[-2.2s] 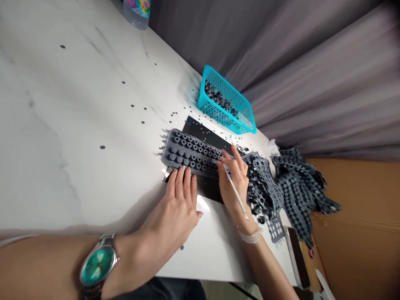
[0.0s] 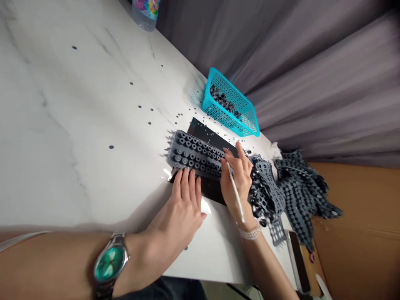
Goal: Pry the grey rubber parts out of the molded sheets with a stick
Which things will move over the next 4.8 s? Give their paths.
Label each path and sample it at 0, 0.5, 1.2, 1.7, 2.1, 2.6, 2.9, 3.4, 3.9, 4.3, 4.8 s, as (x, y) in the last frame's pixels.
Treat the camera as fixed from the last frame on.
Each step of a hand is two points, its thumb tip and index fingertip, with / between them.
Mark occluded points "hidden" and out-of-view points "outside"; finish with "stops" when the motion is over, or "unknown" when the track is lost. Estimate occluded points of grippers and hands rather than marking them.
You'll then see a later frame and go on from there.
white stick tool: (236, 192) (217, 213) (226, 194) (214, 204) (213, 204) (225, 188) (211, 201) (202, 200) (217, 201) (212, 208) (200, 199)
grey molded rubber sheet: (208, 159) (210, 158) (206, 159) (209, 156) (209, 156) (206, 159) (212, 156) (213, 157) (211, 158) (211, 157) (224, 165)
left hand: (201, 208)/(199, 178) (198, 209)/(193, 181) (198, 211)/(200, 178) (200, 209)/(195, 178) (200, 210)/(195, 179) (199, 210)/(199, 179) (200, 209)/(195, 179) (199, 211)/(194, 178) (200, 210)/(196, 179) (199, 209)/(192, 182) (199, 208)/(197, 179)
right hand: (224, 162)/(221, 159) (191, 179)/(185, 179) (216, 160)/(208, 159) (191, 169)/(186, 168) (190, 169)/(185, 170) (212, 156)/(207, 155) (187, 166)/(182, 167) (184, 164)/(178, 166) (193, 169)/(187, 168) (184, 176)/(179, 176) (187, 159)/(180, 161)

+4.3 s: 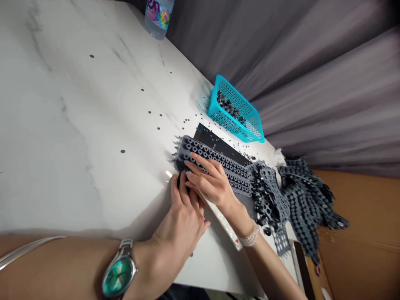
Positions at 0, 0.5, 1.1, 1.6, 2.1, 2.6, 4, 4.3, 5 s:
white stick tool: (219, 216) (207, 206) (288, 186) (314, 226) (309, 231) (293, 205) (311, 217) (267, 202) (308, 223)
grey molded rubber sheet: (216, 163) (229, 171) (209, 164) (217, 162) (219, 164) (313, 178) (180, 165) stops
left hand: (204, 215)/(197, 188) (203, 214)/(203, 184) (203, 202)/(209, 184) (200, 163)/(197, 138) (226, 159)/(220, 150) (389, 186)/(356, 164) (243, 155)/(241, 142) (269, 143)/(262, 138) (254, 160)/(250, 156)
right hand: (191, 182)/(185, 181) (194, 165)/(187, 167) (280, 172)/(274, 175) (300, 202)/(288, 207) (296, 210)/(282, 210) (300, 192)/(285, 189) (312, 198)/(296, 196) (266, 184)/(258, 182) (311, 204)/(303, 200)

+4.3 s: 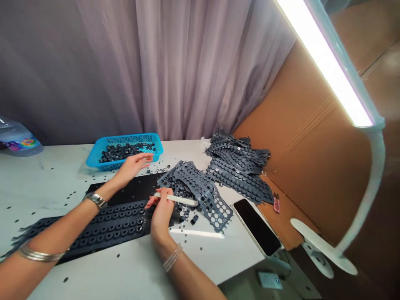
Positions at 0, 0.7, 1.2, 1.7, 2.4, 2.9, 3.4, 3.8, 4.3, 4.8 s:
white stick tool: (176, 199) (210, 189) (198, 185) (187, 189) (170, 201) (167, 202) (161, 202) (166, 200) (175, 197) (174, 197)
grey molded rubber sheet: (97, 229) (97, 229) (97, 229) (84, 228) (83, 229) (81, 229) (82, 226) (83, 222) stops
left hand: (148, 159)/(153, 155) (164, 171)/(163, 170) (138, 189)/(147, 182) (137, 206)/(143, 204) (142, 215)/(147, 214) (143, 214)/(145, 216) (139, 212)/(143, 215) (129, 197)/(131, 195) (128, 199)/(131, 198) (125, 198)/(126, 197)
right hand: (162, 188)/(156, 191) (201, 174)/(199, 175) (193, 171)/(197, 165) (173, 176)/(170, 180) (151, 198)/(152, 210) (150, 200)/(153, 214) (147, 199)/(153, 213) (149, 198)/(152, 213) (156, 192)/(157, 195) (155, 192)/(155, 196)

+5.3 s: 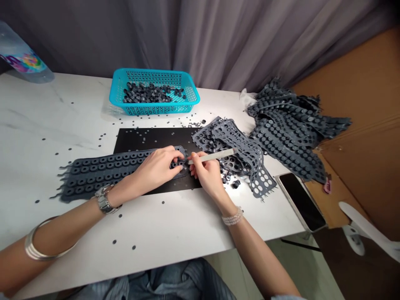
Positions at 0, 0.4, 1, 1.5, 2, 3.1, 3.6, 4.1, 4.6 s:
white stick tool: (212, 156) (210, 156) (212, 156) (227, 154) (225, 154) (206, 160) (198, 163) (208, 159) (214, 157)
small grey rubber part: hidden hidden (171, 146) (172, 153) (150, 86) hidden hidden hidden hidden
left hand: (180, 165)/(183, 160) (181, 165)/(181, 164) (170, 147)/(173, 147) (165, 150)/(174, 144) (133, 60)/(146, 76) (177, 172)/(179, 174) (176, 169)/(177, 176) (161, 146)/(163, 145) (162, 155)/(170, 152)
right hand: (193, 153)/(190, 164) (191, 155)/(188, 166) (193, 152)/(188, 162) (204, 147)/(198, 156) (205, 147)/(199, 155) (185, 160)/(186, 172) (184, 163)/(183, 172) (188, 159)/(188, 170) (194, 155)/(191, 166)

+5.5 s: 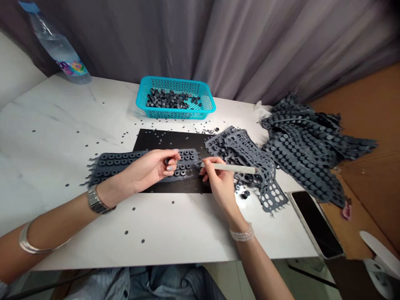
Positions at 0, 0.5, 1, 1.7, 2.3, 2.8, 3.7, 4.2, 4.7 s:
white stick tool: (229, 167) (215, 168) (208, 166) (242, 158) (211, 167) (210, 167) (215, 163) (224, 160) (224, 163)
small grey rubber part: (169, 161) hidden hidden (164, 165) hidden hidden hidden (153, 162) hidden
small grey rubber part: hidden hidden hidden (176, 159) hidden hidden hidden (159, 161) hidden
left hand: (180, 153)/(180, 160) (184, 175)/(186, 175) (182, 171)/(183, 177) (173, 159)/(180, 158) (177, 166)/(177, 169) (177, 176)/(176, 176) (163, 154)/(166, 156) (162, 156)/(168, 154) (172, 70)/(171, 76)
right hand: (207, 160)/(204, 164) (194, 165)/(193, 176) (192, 166)/(190, 175) (212, 148)/(208, 156) (189, 166)/(186, 175) (188, 165)/(185, 175) (193, 161)/(189, 170) (204, 153)/(199, 159) (202, 155)/(198, 161)

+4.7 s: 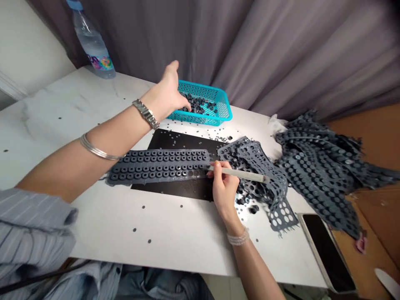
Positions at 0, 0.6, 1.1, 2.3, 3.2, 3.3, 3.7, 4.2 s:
white stick tool: (239, 173) (219, 170) (216, 170) (232, 159) (213, 163) (212, 164) (210, 163) (221, 159)
grey molded rubber sheet: (159, 165) (157, 162) (157, 163) (163, 161) (160, 160) (160, 159) (162, 163) (166, 160)
left hand: (197, 74)/(194, 80) (185, 175)/(187, 175) (187, 173)/(186, 177) (169, 154)/(175, 154) (182, 171)/(182, 170) (182, 170)/(182, 170) (178, 164)/(177, 165) (171, 154)/(175, 155)
right hand: (217, 162)/(211, 167) (197, 166)/(194, 175) (196, 167)/(193, 176) (211, 153)/(206, 160) (193, 161)/(190, 170) (192, 162)/(189, 170) (191, 162)/(188, 170) (202, 155)/(197, 163)

